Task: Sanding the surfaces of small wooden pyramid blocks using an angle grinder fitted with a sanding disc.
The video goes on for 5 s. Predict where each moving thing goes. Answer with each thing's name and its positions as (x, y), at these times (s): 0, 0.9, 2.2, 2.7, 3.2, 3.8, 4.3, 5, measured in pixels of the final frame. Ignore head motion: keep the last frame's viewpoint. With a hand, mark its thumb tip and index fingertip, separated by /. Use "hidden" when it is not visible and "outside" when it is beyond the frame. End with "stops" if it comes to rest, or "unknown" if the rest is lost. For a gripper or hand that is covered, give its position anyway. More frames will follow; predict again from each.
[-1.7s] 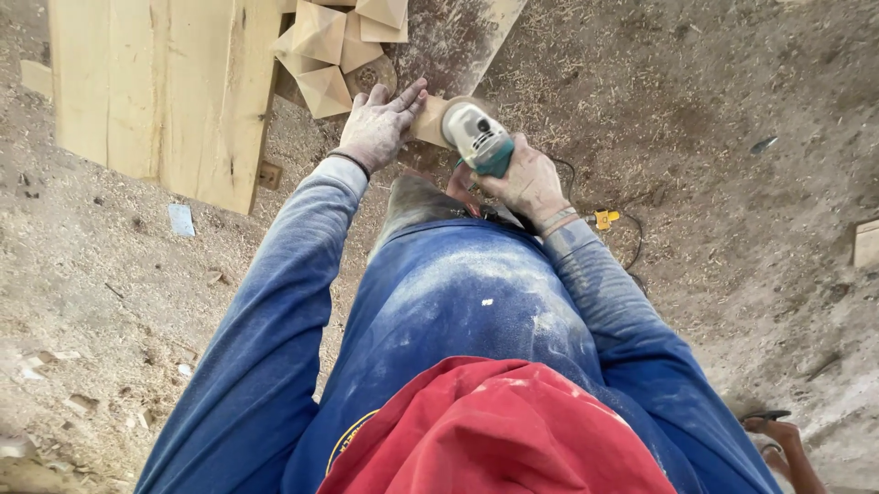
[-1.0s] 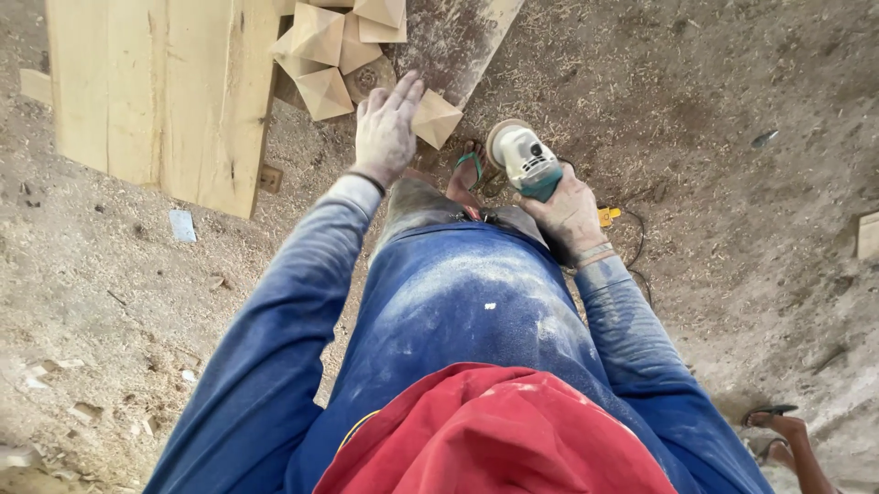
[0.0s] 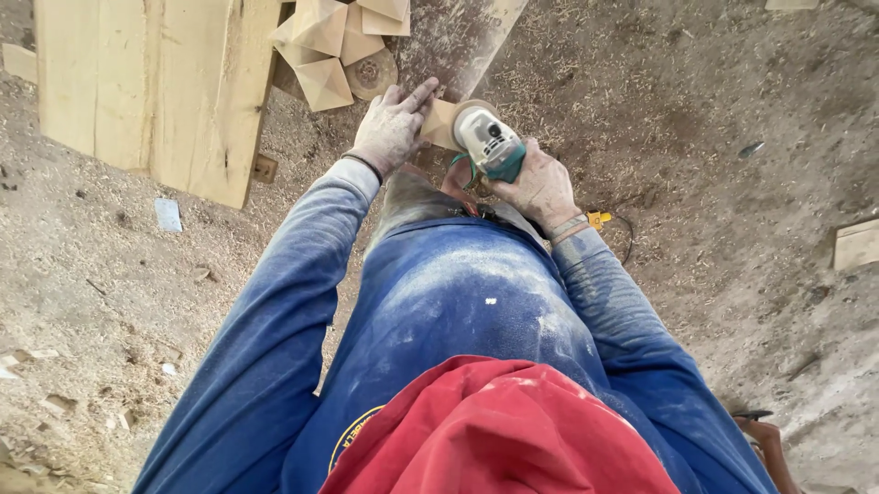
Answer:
teal and silver angle grinder: (489, 141) (493, 142) (506, 135) (493, 157) (496, 137) (492, 140) (540, 155) (533, 157)
left hand: (422, 146)/(428, 101) (422, 146)/(428, 99) (423, 142)/(428, 96) (425, 139)/(428, 91) (425, 138)/(431, 89) (424, 135)/(433, 86) (435, 123)/(418, 76) (434, 137)/(438, 85)
right hand: (488, 182)/(521, 155) (487, 182)/(522, 156) (494, 176)/(531, 152) (492, 196)/(522, 168) (490, 178)/(525, 153) (491, 181)/(520, 155) (523, 191)/(558, 175) (515, 191)/(554, 176)

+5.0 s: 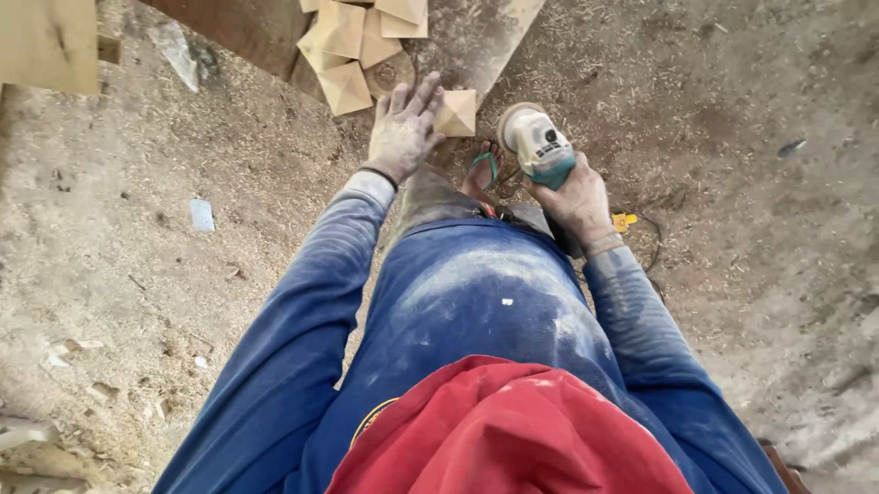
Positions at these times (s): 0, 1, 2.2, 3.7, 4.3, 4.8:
teal and silver angle grinder: (540, 147) (486, 138) (494, 141) (529, 164) (535, 149) (499, 132)
small wooden pyramid block: (455, 113) (439, 124) (442, 125) (448, 128) (456, 115) (449, 119)
left hand: (440, 139)/(440, 88) (427, 144)/(435, 98) (426, 145)/(433, 99) (416, 133)/(438, 91) (442, 140)/(444, 80) (436, 140)/(440, 89)
right hand: (525, 182)/(564, 164) (486, 178)/(520, 150) (488, 179)/(524, 158) (517, 198)/(553, 176) (526, 185)/(559, 164) (491, 171)/(528, 146)

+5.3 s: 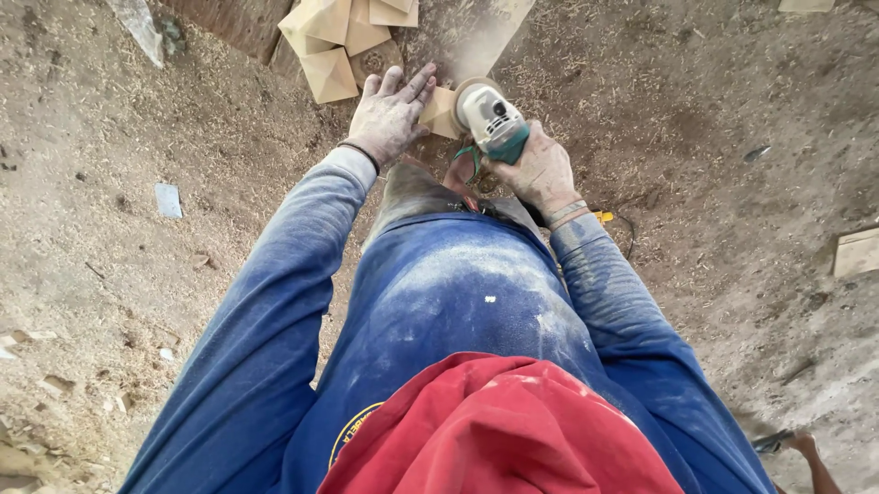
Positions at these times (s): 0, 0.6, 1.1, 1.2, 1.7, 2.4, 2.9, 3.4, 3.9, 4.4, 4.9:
teal and silver angle grinder: (493, 121) (489, 127) (492, 133) (504, 129) (487, 139) (495, 143) (485, 135) (556, 144) (548, 145) (501, 119) (556, 130)
small wooden pyramid block: (439, 111) (439, 108) (441, 106) (443, 106) (440, 108) (445, 108) (438, 105) (444, 91) (452, 94) (450, 104) (451, 90)
left hand: (425, 131)/(431, 78) (424, 128)/(431, 76) (422, 124)/(430, 72) (423, 125)/(430, 72) (419, 125)/(433, 74) (422, 125)/(433, 73) (419, 124)/(429, 72) (440, 131)/(412, 90) (435, 122)/(437, 63) (439, 132)/(441, 73) (415, 100)/(430, 46)
right hand: (481, 161)/(521, 138) (484, 167)/(523, 142) (490, 172)/(525, 144) (497, 169)/(532, 141) (481, 177)/(515, 151) (489, 180)/(523, 153) (481, 176)/(516, 149) (536, 180)/(574, 163) (529, 182)/(566, 161) (491, 163)/(527, 138) (536, 166)/(572, 145)

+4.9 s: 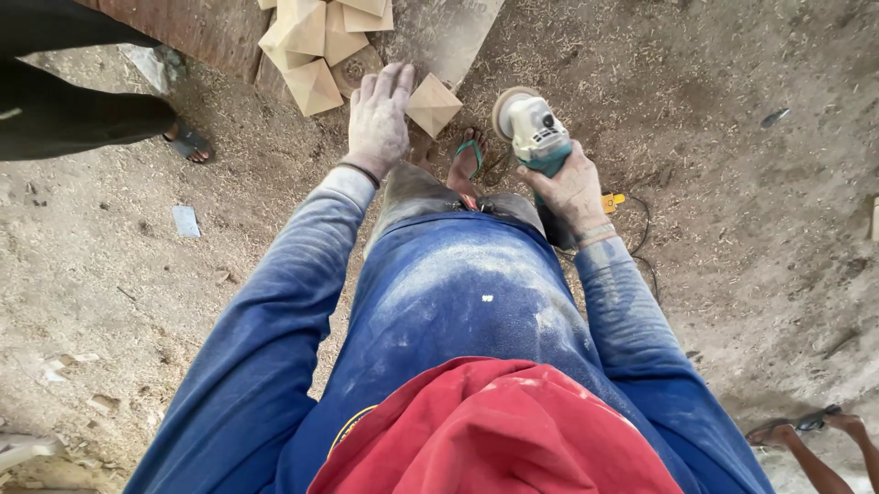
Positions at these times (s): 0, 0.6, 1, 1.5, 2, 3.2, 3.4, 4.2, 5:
teal and silver angle grinder: (537, 134) (548, 141) (537, 145) (500, 138) (495, 132) (604, 107) (621, 118) (616, 132) (517, 116)
small wooden pyramid block: (433, 104) (427, 91) (445, 110) (443, 115) (441, 115) (404, 124) stops
left hand: (399, 117)/(409, 65) (410, 106)/(407, 59) (434, 139)/(437, 80) (431, 144)/(434, 83) (433, 142)/(437, 82) (524, 223)/(543, 153) (520, 238)/(543, 143) (501, 226)/(538, 158) (491, 228)/(491, 194)
right hand: (521, 170)/(555, 148) (531, 176)/(564, 157) (523, 182)/(556, 160) (497, 178)/(528, 148) (491, 172)/(526, 144) (588, 130)/(583, 105) (613, 134)/(599, 118) (621, 136)/(598, 124) (521, 135)/(494, 123)

